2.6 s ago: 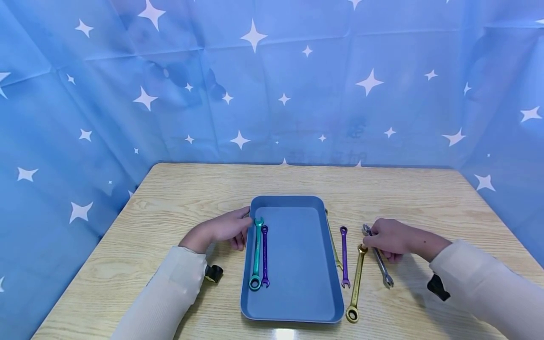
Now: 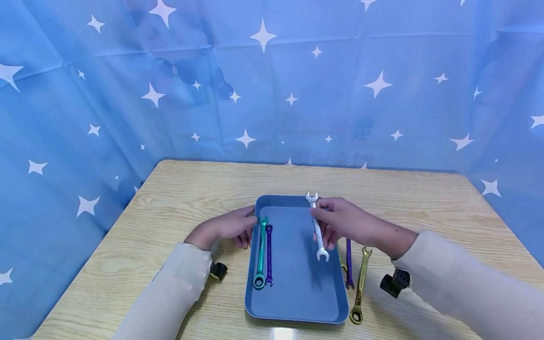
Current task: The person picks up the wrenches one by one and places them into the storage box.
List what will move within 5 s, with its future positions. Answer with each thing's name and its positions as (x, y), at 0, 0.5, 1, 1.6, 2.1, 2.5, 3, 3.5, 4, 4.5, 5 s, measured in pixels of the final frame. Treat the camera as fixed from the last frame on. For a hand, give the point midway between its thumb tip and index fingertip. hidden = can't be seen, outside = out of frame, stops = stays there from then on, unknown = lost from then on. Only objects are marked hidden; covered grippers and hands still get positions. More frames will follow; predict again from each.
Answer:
silver open-end wrench: (317, 227) (300, 224) (287, 234) (283, 240) (281, 245) (280, 245) (279, 247) (275, 252) stops
right hand: (321, 218) (305, 225) (292, 237) (288, 242) (285, 243) (283, 243) (283, 244) (282, 246) (284, 245) (286, 241) (303, 221)

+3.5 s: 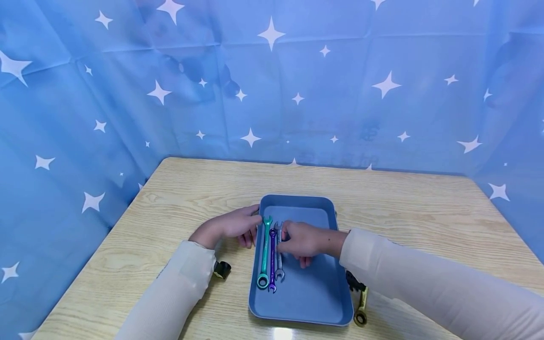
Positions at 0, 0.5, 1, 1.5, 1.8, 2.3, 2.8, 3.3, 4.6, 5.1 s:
right hand: (287, 246) (289, 245) (291, 242) (309, 221) (322, 210) (347, 208) (358, 228) (366, 249) (364, 255) (367, 251)

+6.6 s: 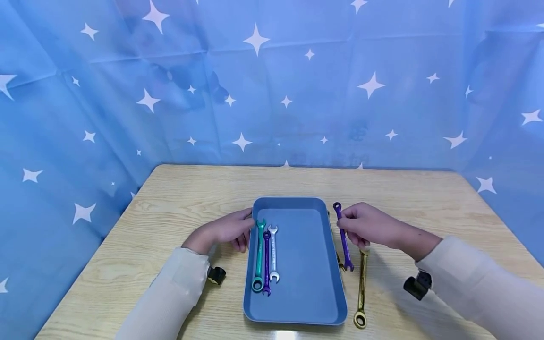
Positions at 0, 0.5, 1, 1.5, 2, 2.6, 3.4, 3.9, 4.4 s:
purple ratchet wrench: (343, 236) (325, 235) (308, 235) (300, 237) (292, 239) (289, 246) (288, 251) (285, 252) (284, 252)
right hand: (352, 231) (331, 228) (315, 229) (307, 237) (299, 243) (295, 248) (294, 253) stops

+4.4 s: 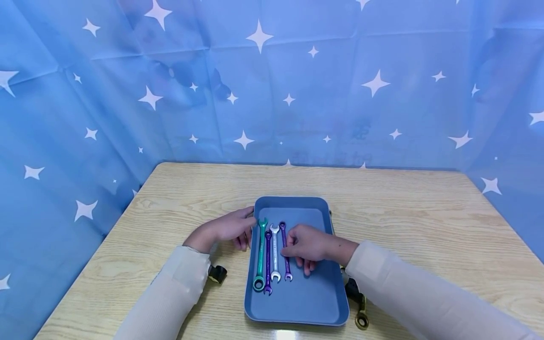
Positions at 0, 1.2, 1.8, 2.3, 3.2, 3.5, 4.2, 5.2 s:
large gold ratchet wrench: (362, 308) (362, 308) (362, 308) (362, 308) (366, 288) (365, 281) (372, 275) (375, 273)
right hand: (293, 254) (293, 250) (339, 229) (370, 253) (374, 270) (374, 268) (375, 264) (373, 262)

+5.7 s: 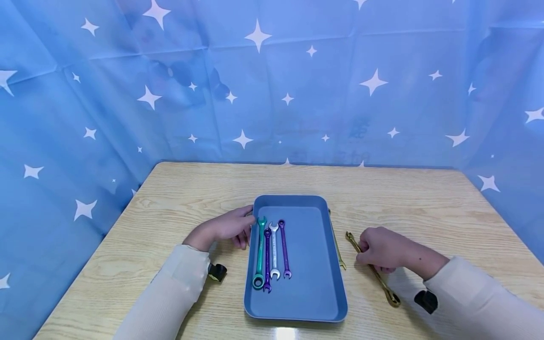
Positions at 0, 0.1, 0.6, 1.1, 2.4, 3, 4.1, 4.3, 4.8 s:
large gold ratchet wrench: (371, 268) (373, 267) (376, 264) (372, 256) (353, 242) (334, 240) (304, 247) (301, 250) (296, 252)
right hand: (371, 259) (372, 259) (373, 257) (370, 248) (355, 234) (336, 231) (311, 245) (307, 248) (302, 249)

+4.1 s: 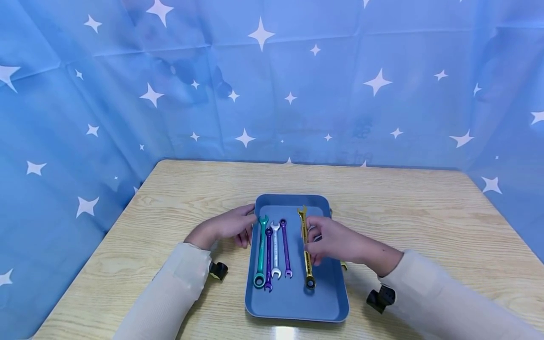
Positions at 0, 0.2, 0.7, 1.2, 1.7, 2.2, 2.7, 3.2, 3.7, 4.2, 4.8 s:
large gold ratchet wrench: (306, 247) (302, 249) (298, 251) (296, 252) (295, 257) stops
right hand: (313, 245) (309, 248) (303, 249) (301, 248) (300, 255) (301, 256) (300, 256) (300, 257) (300, 254) (318, 225) (347, 211)

